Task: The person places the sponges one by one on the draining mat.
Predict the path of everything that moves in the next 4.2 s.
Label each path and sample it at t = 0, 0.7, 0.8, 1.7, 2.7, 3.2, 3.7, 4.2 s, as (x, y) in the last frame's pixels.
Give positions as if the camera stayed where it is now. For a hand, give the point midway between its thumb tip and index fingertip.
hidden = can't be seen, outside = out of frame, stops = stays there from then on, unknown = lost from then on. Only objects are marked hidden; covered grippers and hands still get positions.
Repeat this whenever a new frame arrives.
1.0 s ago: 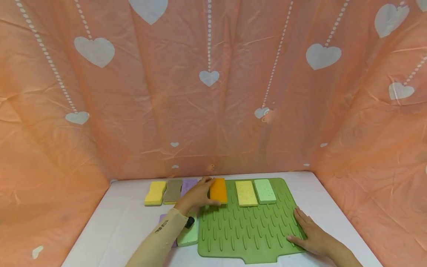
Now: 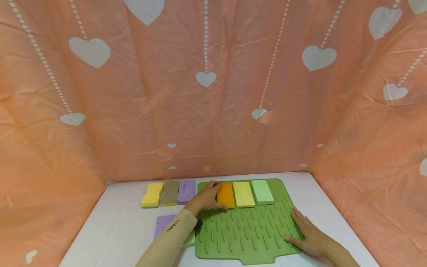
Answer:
left hand: (223, 195) (223, 195) (223, 195) (208, 191) (172, 193) (158, 194) (152, 195) (150, 195)

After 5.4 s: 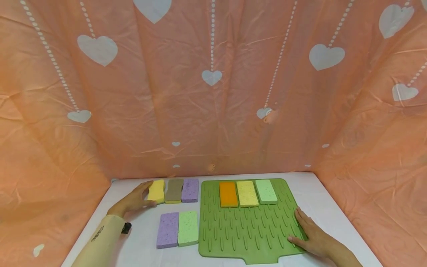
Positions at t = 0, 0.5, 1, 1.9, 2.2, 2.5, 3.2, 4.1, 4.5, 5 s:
yellow curved sponge: (156, 191) (153, 190) (156, 186) (186, 183) (195, 184) (204, 187) (210, 191) stops
left hand: (152, 193) (149, 192) (153, 187) (182, 184) (191, 185) (200, 186) (208, 190) (207, 193) (206, 192) (193, 195)

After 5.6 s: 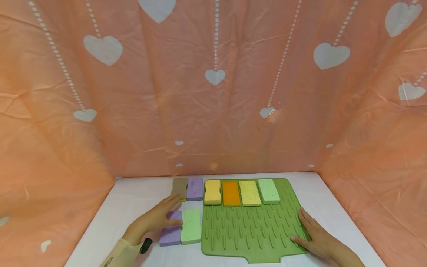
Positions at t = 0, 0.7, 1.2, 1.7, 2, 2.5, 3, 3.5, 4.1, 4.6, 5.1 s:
purple sponge: (171, 229) (171, 229) (171, 229) (171, 229) (171, 229) (170, 229) (171, 225) (185, 217) (210, 219) (228, 220) (244, 221)
left hand: (180, 209) (167, 229) (165, 231) (165, 232) (165, 232) (165, 230) (165, 225) (178, 218) (205, 220) (223, 220) (241, 220)

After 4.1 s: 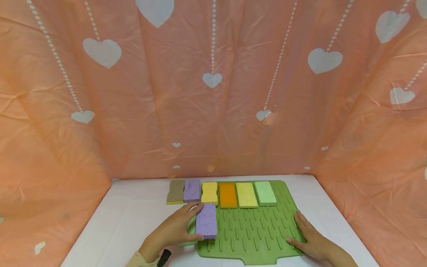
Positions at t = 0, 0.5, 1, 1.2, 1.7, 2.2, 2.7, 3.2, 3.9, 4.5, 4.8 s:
purple sponge: (206, 220) (225, 221) (241, 222) (248, 222) (261, 221) (271, 222) (280, 223) stops
left hand: (201, 221) (220, 221) (237, 222) (244, 222) (257, 220) (268, 220) (275, 222) (275, 222) (275, 221) (263, 220) (251, 219)

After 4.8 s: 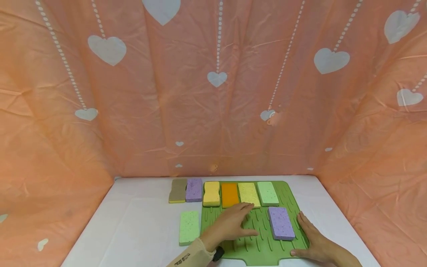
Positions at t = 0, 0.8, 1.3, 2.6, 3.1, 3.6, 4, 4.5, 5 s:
light green sponge: (189, 228) (189, 228) (189, 228) (191, 227) (190, 226) (188, 225) (193, 223) (203, 221) (219, 219)
left hand: (254, 219) (209, 216) (192, 221) (183, 229) (184, 227) (181, 225) (186, 223) (197, 221) (213, 218)

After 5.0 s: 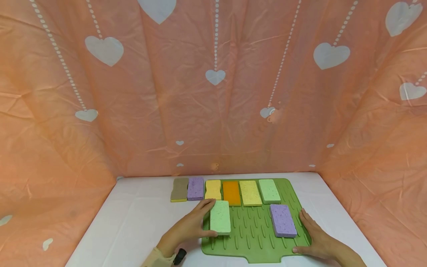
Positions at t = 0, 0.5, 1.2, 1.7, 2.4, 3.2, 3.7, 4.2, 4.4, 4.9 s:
light green sponge: (220, 217) (235, 218) (251, 220) (257, 223) stops
left hand: (214, 217) (229, 217) (246, 219) (252, 221) (254, 224) (250, 222) (236, 216) (220, 209) (214, 205) (199, 198)

